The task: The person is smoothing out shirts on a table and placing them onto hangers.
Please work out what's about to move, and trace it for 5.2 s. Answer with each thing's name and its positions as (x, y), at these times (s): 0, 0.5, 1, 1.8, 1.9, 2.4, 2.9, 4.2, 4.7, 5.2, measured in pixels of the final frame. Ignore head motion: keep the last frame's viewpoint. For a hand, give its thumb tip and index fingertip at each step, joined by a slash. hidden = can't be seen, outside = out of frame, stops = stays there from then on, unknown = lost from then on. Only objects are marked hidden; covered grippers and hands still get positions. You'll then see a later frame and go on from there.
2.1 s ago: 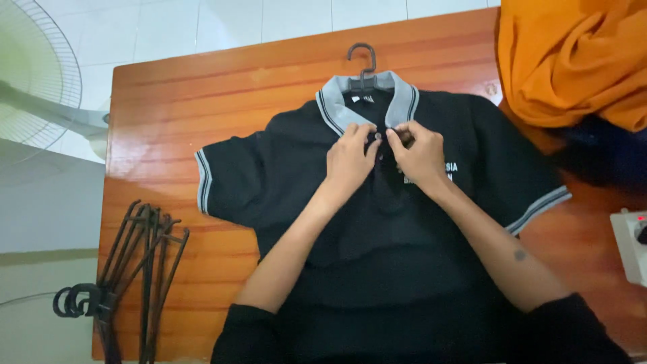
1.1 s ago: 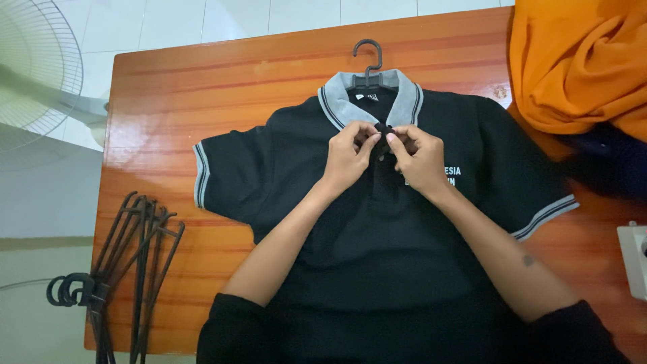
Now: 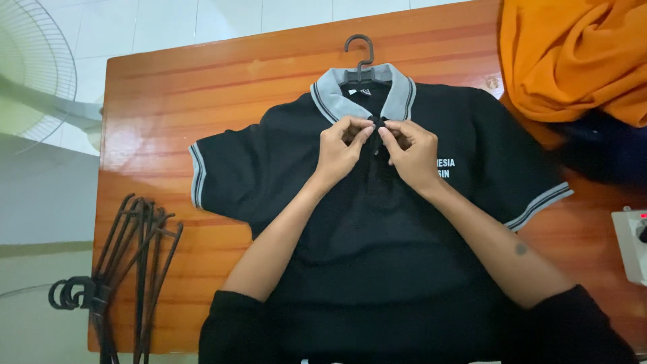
black polo shirt on hanger: (376, 227) (377, 229) (376, 231) (377, 231) (377, 231) (377, 231) (375, 238) (393, 218) (405, 153) (377, 130)
left hand: (371, 130)/(370, 126) (370, 132)/(371, 129) (373, 135)/(374, 129) (370, 134)/(369, 130) (370, 134)/(369, 130) (375, 136)/(378, 122) (389, 156)/(395, 123) (389, 158)/(386, 129) (344, 288)/(341, 254) (300, 203)/(294, 165)
right hand: (382, 132)/(382, 126) (381, 136)/(382, 129) (386, 135)/(382, 134) (379, 139)/(381, 135) (380, 139)/(382, 136) (385, 137)/(389, 133) (333, 214)/(327, 175) (390, 90)/(395, 71) outside outside

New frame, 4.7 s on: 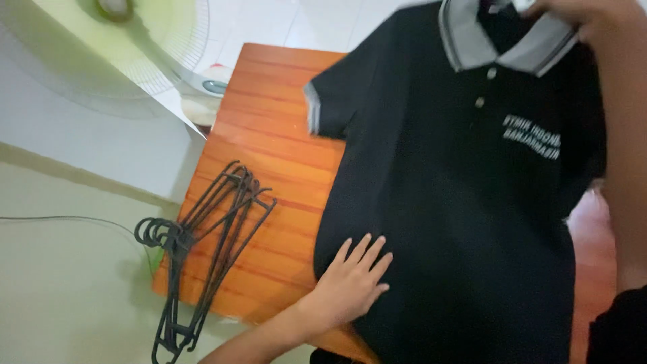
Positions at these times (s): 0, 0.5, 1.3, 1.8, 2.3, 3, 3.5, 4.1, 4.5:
black polo shirt on hanger: (465, 182) (448, 153) (415, 94) (394, 109) (345, 115) (337, 113) (333, 97) stops
left hand: (387, 289)/(391, 255) (383, 192)/(392, 155) (323, 151)/(344, 135) (278, 94)/(267, 91) (209, 96)/(192, 93) (209, 126)/(187, 108) (379, 143)/(375, 111) (570, 195)/(578, 151) outside
right hand: (538, 13)/(551, 12) outside (425, 155)/(429, 126) (384, 197)/(385, 176) (347, 182)/(341, 163) (378, 187)/(372, 172) (426, 226)/(425, 220) (385, 244)/(382, 229) (380, 260)/(381, 247)

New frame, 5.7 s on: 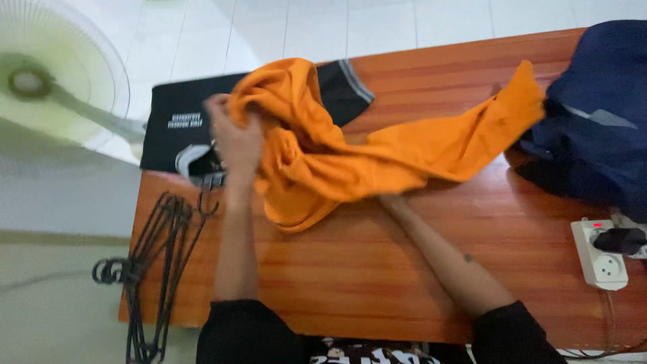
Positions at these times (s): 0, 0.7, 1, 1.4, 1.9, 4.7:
orange shirt: (339, 152) (345, 153) (335, 156) (330, 152) (349, 172) (457, 145)
left hand: (254, 107)/(233, 96) (256, 138)/(248, 133) (257, 137)/(249, 132) (256, 136)/(248, 132) (260, 137)/(258, 130) (266, 144)/(259, 151)
right hand: (376, 170)/(379, 160) (368, 166)/(371, 151) (367, 193)/(383, 169) (368, 170)/(369, 127) (421, 176)/(429, 182) (557, 174)/(627, 150)

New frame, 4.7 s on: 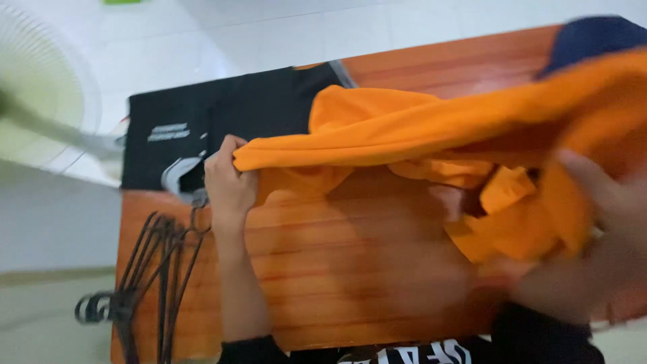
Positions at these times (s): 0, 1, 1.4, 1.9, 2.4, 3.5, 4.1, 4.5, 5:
orange shirt: (445, 136) (388, 190) outside (429, 117) (394, 180) (378, 185) (383, 182) (380, 183) (371, 192)
left hand: (256, 147)/(250, 154) (272, 236)/(287, 220) (200, 30)/(208, 21) (227, 160)/(238, 154) (242, 288)/(251, 259) (224, 108)/(220, 107) (258, 236)/(246, 241) (240, 266)/(229, 275) (218, 281)/(214, 291)
right hand: (535, 158)/(591, 133) (473, 175)/(439, 155) (608, 42)/(566, 34) (611, 157)/(587, 144) unknown

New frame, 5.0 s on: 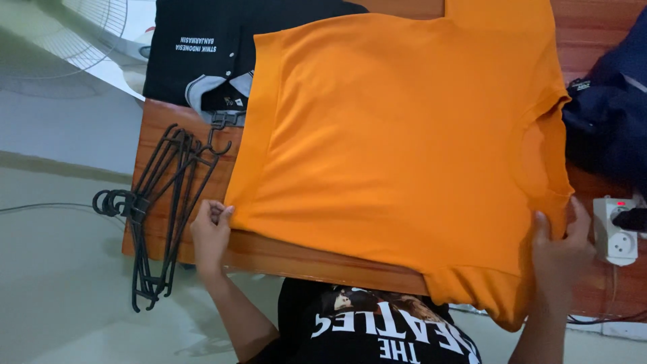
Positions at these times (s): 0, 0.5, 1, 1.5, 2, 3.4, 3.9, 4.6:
left hand: (230, 205)/(225, 213) (244, 202)/(232, 198) (472, 215)/(474, 175) (315, 159)/(298, 130) (456, 225)/(467, 188) (284, 183)/(271, 157) (518, 229)/(549, 199) (370, 187)/(366, 147)
right hand: (541, 216)/(574, 202) (539, 213)/(576, 195) (474, 209)/(491, 179) (475, 202)/(492, 175) (482, 206)/(497, 179) (487, 199)/(514, 167) (569, 209)/(587, 174) (483, 173)/(519, 156)

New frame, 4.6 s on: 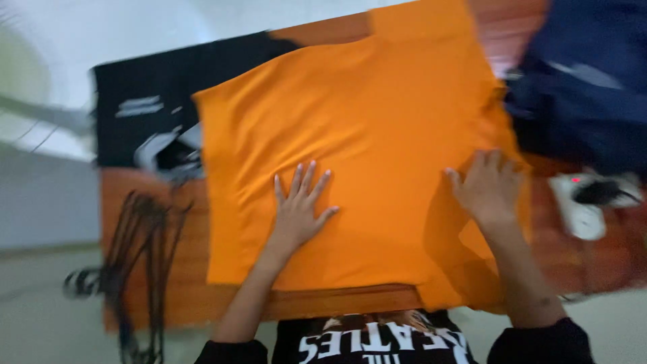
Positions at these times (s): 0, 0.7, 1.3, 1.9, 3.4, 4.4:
left hand: (340, 209)/(327, 172) (222, 204)/(218, 183) (268, 188)/(256, 162) (415, 201)/(426, 168) (225, 183)/(237, 168) (401, 194)/(399, 159)
right hand: (443, 172)/(472, 148) (249, 239)/(240, 199) (380, 197)/(386, 160) (495, 185)/(521, 152) (260, 216)/(252, 178) (482, 185)/(510, 153)

